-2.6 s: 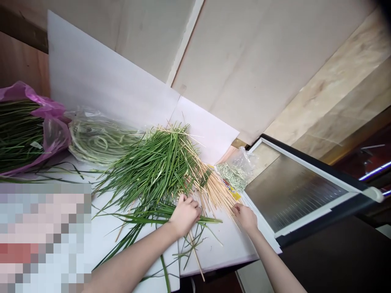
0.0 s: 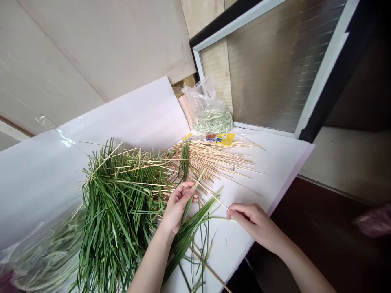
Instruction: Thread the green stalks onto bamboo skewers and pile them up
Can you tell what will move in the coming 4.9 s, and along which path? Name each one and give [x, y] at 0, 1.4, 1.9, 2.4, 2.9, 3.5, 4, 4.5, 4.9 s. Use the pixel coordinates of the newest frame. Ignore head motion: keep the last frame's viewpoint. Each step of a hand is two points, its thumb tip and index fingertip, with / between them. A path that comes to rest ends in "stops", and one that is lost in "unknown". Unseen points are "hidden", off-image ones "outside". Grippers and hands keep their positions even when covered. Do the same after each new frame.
bamboo skewer: [233, 214] [228, 210] [227, 208] [227, 209] [226, 210] stops
slender green chive stalk: [182, 221] [186, 219] [186, 219] [186, 219] [180, 224] [180, 226] [181, 225] [184, 227] [196, 232]
left hand: [196, 189]/[195, 185] [193, 183]/[191, 181] [193, 183]/[193, 181] [195, 185]/[195, 184] [195, 189]/[194, 189] [192, 187]/[192, 187] [192, 187]/[191, 191] [195, 188]/[194, 188] [209, 192]/[206, 198]

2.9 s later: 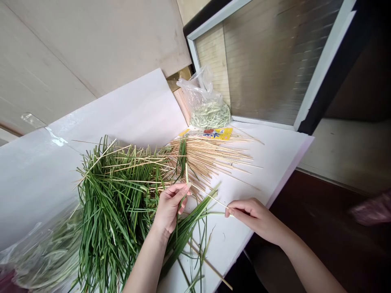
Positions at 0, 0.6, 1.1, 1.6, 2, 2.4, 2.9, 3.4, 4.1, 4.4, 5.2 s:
bamboo skewer: [224, 206] [221, 208] [222, 209] [222, 209] [223, 208] [230, 208] [242, 208] [233, 206] [219, 208] stops
slender green chive stalk: [177, 221] [176, 223] [177, 223] [180, 225] [192, 229] [204, 237] [205, 230] [208, 233] [207, 244] stops
green chive stalk with bent leaf: hidden hidden hidden hidden hidden hidden [186, 233] [182, 228] [179, 223] stops
left hand: [191, 186]/[191, 186] [188, 184]/[188, 184] [188, 184]/[188, 187] [191, 185]/[190, 185] [205, 188]/[202, 194] [230, 202]/[226, 209] [214, 200]/[219, 202] [203, 195]/[201, 195] [184, 185]/[183, 185] stops
right hand: [228, 208]/[229, 222] [227, 212]/[228, 226] [228, 212]/[228, 225] [228, 212]/[227, 226] [229, 210]/[227, 223] [228, 208]/[227, 220] [231, 201]/[235, 215] [230, 204]/[235, 218] [228, 214]/[233, 229] stops

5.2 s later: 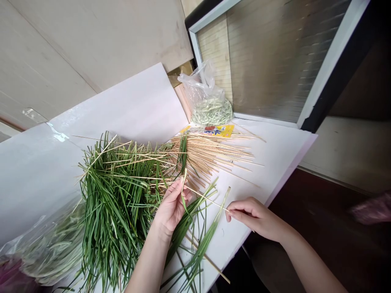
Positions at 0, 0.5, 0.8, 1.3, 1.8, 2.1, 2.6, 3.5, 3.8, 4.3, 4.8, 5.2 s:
bamboo skewer: [219, 206] [220, 204] [220, 203] [223, 203] [226, 203] [227, 202] [227, 202] [219, 205] stops
green chive stalk with bent leaf: [178, 221] [181, 220] [181, 221] [198, 232] [199, 231] [200, 230] [199, 231] stops
broad-leaved green chive stalk: hidden hidden hidden hidden hidden [178, 227] [172, 233] [176, 220] stops
left hand: [185, 182]/[183, 182] [185, 180]/[185, 184] [189, 183]/[188, 186] [224, 199]/[221, 208] [204, 189]/[207, 194] [204, 204]/[205, 198] [197, 206]/[197, 206] [183, 187]/[184, 187] [183, 186]/[183, 187] [190, 189]/[189, 190] [185, 187]/[183, 188] [184, 187]/[182, 187]
right hand: [226, 210]/[231, 225] [227, 208]/[230, 222] [227, 207]/[228, 221] [228, 207]/[227, 219] [228, 205]/[231, 219] [229, 203]/[231, 217] [229, 205]/[231, 218] [227, 210]/[231, 225] stops

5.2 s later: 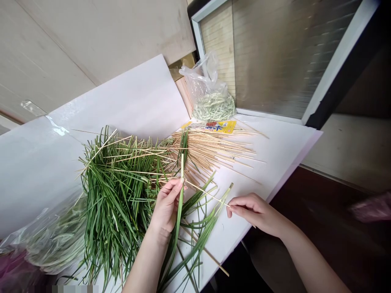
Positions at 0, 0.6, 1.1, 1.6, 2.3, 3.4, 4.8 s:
bamboo skewer: [221, 201] [221, 202] [220, 202] [221, 202] [221, 202] [223, 203] [229, 199]
broad-leaved green chive stalk: [179, 215] [180, 215] [180, 215] [180, 215] [179, 214] [189, 220] [209, 228]
left hand: [184, 183]/[182, 183] [185, 183]/[183, 184] [186, 183]/[183, 184] [187, 184]/[185, 185] [185, 183]/[183, 184] [196, 188]/[194, 191] [201, 196]/[201, 191]

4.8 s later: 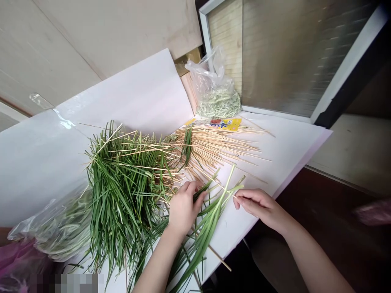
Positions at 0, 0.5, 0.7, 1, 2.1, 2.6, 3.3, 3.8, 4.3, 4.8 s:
green chive stalk with bent leaf: [206, 223] [206, 216] [206, 215] [206, 215] [204, 217] [204, 217] [205, 218] [208, 221] stops
green chive stalk with pale end: [179, 218] [182, 212] [185, 211] [185, 207] [182, 199] [182, 199] [183, 202] [203, 214] stops
left hand: [205, 191]/[205, 187] [207, 188]/[206, 186] [209, 190]/[206, 189] [205, 183]/[202, 184] [188, 171]/[191, 174] [189, 171]/[193, 173] [194, 173]/[193, 180] [225, 188]/[223, 199] [205, 198]/[207, 195] [200, 201]/[200, 200]

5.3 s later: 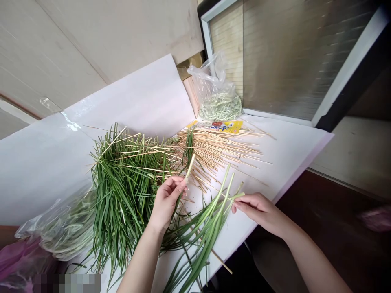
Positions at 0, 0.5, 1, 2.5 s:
green chive stalk with pale end: [172, 207] [182, 205] [183, 207] [185, 211]
left hand: [187, 183]/[186, 183] [193, 180]/[194, 183] [196, 182]/[194, 181] [200, 185]/[195, 184]

